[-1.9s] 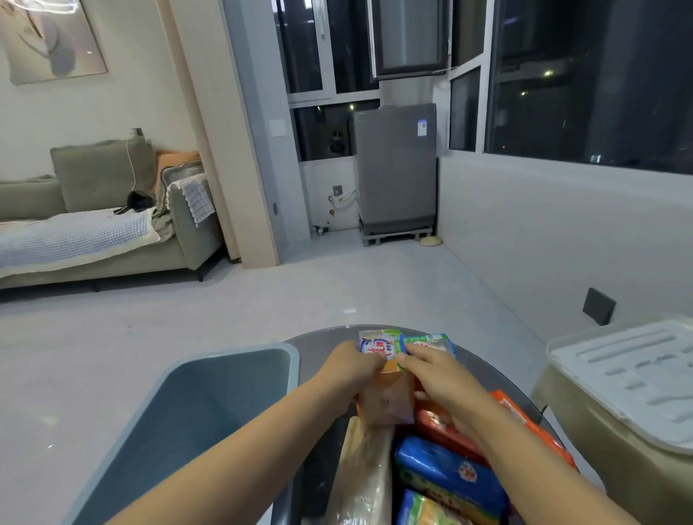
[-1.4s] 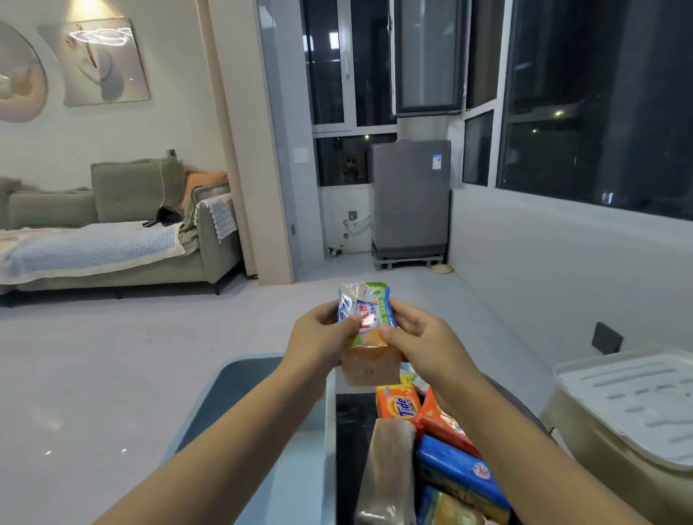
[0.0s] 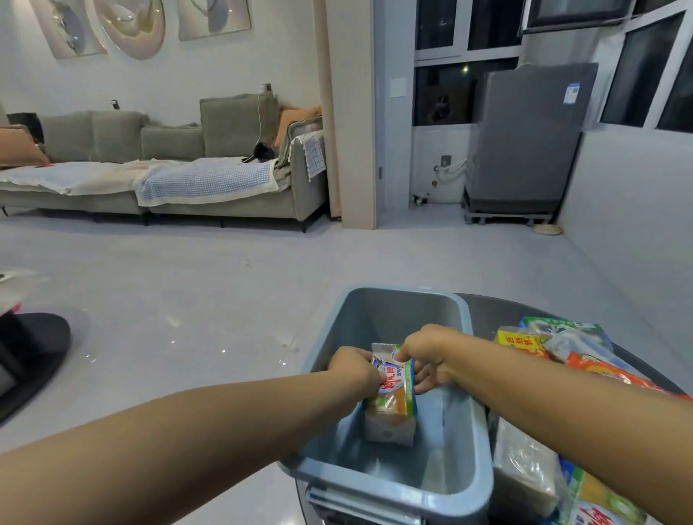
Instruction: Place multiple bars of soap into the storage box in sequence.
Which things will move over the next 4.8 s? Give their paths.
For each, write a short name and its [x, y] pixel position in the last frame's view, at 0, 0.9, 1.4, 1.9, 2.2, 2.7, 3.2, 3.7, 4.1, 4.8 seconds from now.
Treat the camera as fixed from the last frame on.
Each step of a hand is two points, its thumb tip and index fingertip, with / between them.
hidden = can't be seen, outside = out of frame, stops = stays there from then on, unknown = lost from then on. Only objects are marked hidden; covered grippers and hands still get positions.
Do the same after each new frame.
clear-wrapped amber soap pack with green label: [391, 393] [435, 390] [443, 389] [442, 377] stops
long beige soap bar in clear wrap: [525, 468] [525, 468] [525, 468] [525, 468] [525, 464] [514, 455] [553, 438] [581, 321] [406, 360] [386, 383]
left hand: [385, 375]/[381, 366] [430, 377]/[429, 365] [437, 349]/[433, 354] [525, 336]/[536, 318] [587, 394]/[552, 363] [560, 417]/[529, 367] [572, 388]/[543, 372] [552, 255]/[540, 239] [428, 298]/[416, 290] [397, 337]/[382, 332]
right hand: [396, 358]/[398, 368] [452, 353]/[482, 305] [461, 346]/[481, 307] [598, 359]/[577, 343] [637, 403]/[622, 388] [595, 407]/[580, 392] [619, 401]/[603, 381] [580, 380]/[569, 354] [462, 391]/[451, 363] [472, 397]/[446, 372]

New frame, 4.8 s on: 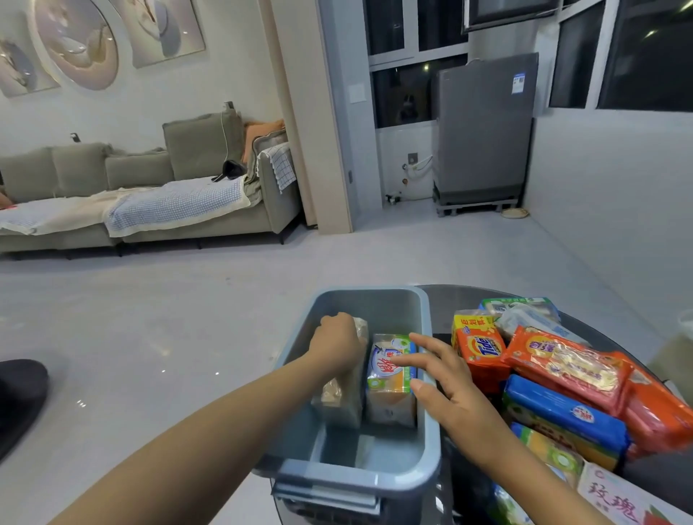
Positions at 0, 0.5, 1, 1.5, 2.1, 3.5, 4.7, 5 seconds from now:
orange-red soap pack with gold label: [568, 368] [568, 368] [568, 368] [559, 363] [580, 371] [652, 384] [375, 308] [347, 345]
left hand: [357, 334]/[344, 331] [359, 335]/[348, 334] [407, 305]/[413, 299] [508, 327]/[513, 339] [554, 340]/[535, 341] [632, 365]/[617, 369] [362, 286]/[361, 278] [341, 319]/[341, 329]
right hand: [412, 379]/[389, 359] [409, 375]/[390, 359] [430, 375]/[422, 345] [576, 355]/[569, 332] [589, 356]/[593, 358] [670, 377]/[649, 375] [390, 285]/[386, 273] [348, 310]/[350, 317]

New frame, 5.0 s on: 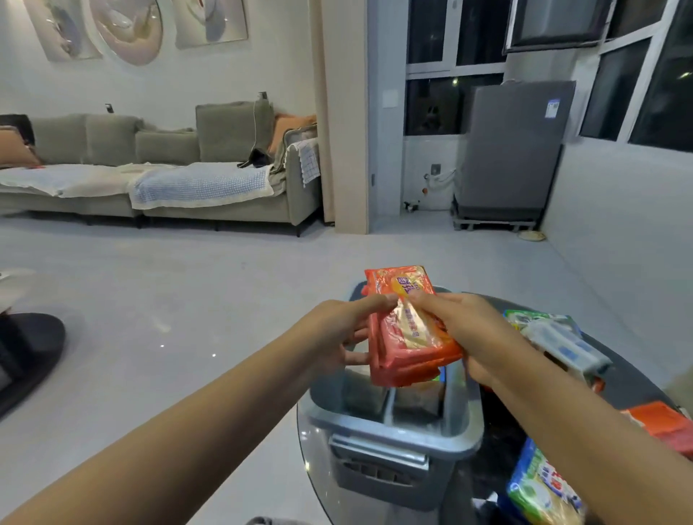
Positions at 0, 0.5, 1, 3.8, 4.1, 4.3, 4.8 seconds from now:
orange-red soap pack with gold label: [408, 324] [389, 363] [368, 387] [367, 423] stops
left hand: [399, 302]/[394, 312] [364, 311]/[365, 330] [345, 328]/[334, 306] [338, 338]/[330, 314] [335, 339]/[327, 313] [336, 338]/[330, 313] [338, 341]/[332, 316]
right hand: [405, 295]/[402, 303] [376, 332]/[372, 344] [357, 367]/[352, 388] [349, 431]/[367, 451] [359, 432]/[370, 452] [342, 423]/[362, 457] [380, 375]/[396, 392]

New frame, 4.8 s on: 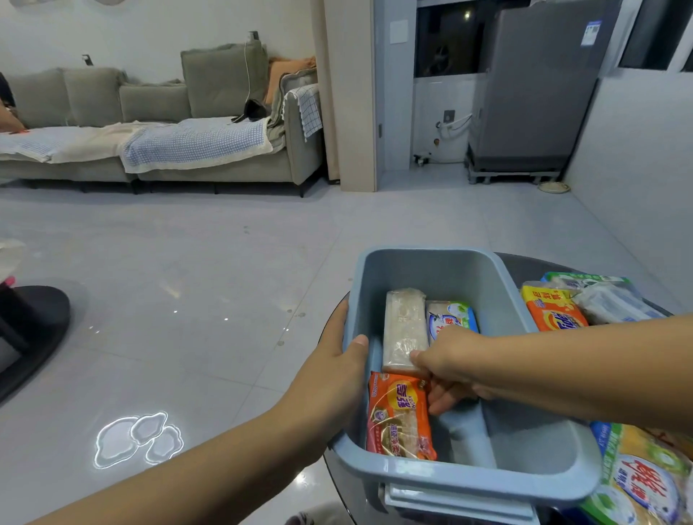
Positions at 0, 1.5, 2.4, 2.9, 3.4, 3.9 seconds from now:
orange-red soap pack with gold label: [398, 417] [395, 406] [409, 406] stops
blue-sided yellow soap pack: hidden hidden [645, 413] [645, 413] [636, 406] [643, 393]
left hand: [362, 324]/[351, 292] [354, 321]/[341, 290] [578, 310]/[579, 273] [639, 333]/[630, 307] [621, 367]/[613, 350] [634, 364]/[633, 340]
right hand: [410, 358]/[430, 377] [395, 409]/[398, 427] [646, 305]/[614, 301] outside/[686, 348] [673, 422]/[657, 391] [678, 408]/[664, 384]

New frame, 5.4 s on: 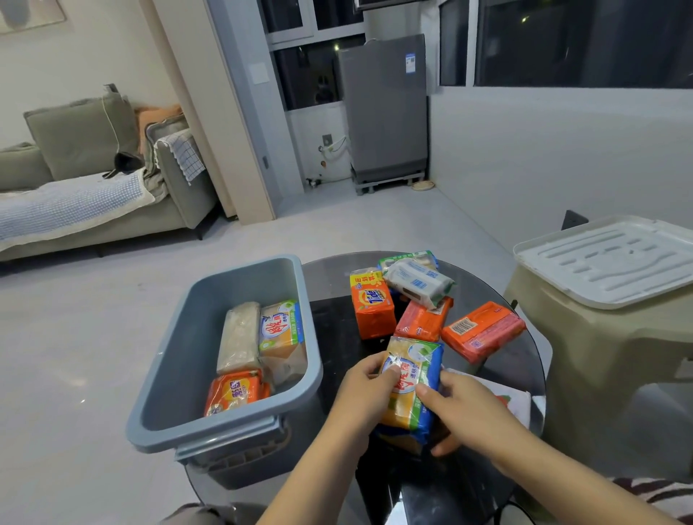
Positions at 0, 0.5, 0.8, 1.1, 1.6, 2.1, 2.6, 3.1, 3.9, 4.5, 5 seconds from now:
blue-sided yellow soap pack: [406, 436] [422, 384] [379, 357] [309, 337] [271, 377] hidden hidden hidden [281, 379] [280, 378] [291, 376]
yellow soap pack with blue and green edge: [410, 383] [422, 320] [379, 290] [306, 278] [263, 326] [280, 362] [293, 370] [287, 371] [275, 309] stops
left hand: [400, 363]/[403, 349] [413, 303]/[404, 276] [372, 277]/[362, 253] [297, 261]/[306, 265] [259, 301]/[263, 304] [277, 344]/[281, 345] [288, 366]/[282, 373] [293, 359]/[274, 349] [273, 289]/[263, 295] [290, 352]/[271, 372] [311, 377]/[287, 376]
right hand: [411, 382]/[410, 376] [434, 315]/[421, 314] [394, 283]/[381, 281] [321, 260]/[309, 272] [262, 304]/[267, 321] [290, 316]/[285, 291] [294, 322]/[287, 287] [295, 322]/[289, 290] [288, 328]/[279, 297] [290, 330]/[280, 303] [285, 333]/[276, 299]

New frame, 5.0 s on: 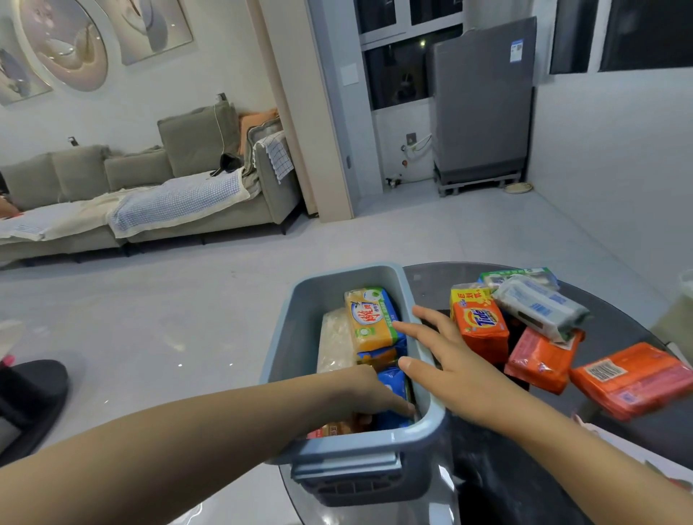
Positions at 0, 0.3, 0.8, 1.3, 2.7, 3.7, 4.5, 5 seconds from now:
yellow soap pack with blue and green edge: [372, 322] [372, 322] [372, 322] [372, 322] [372, 322] [373, 319] [379, 322] [384, 391]
left hand: [412, 402]/[383, 393] [396, 407]/[380, 403] [401, 410]/[368, 404] [408, 400]/[388, 397] [392, 379]/[366, 383] [352, 318]/[353, 332] [380, 300]/[368, 319] [376, 387]/[360, 399]

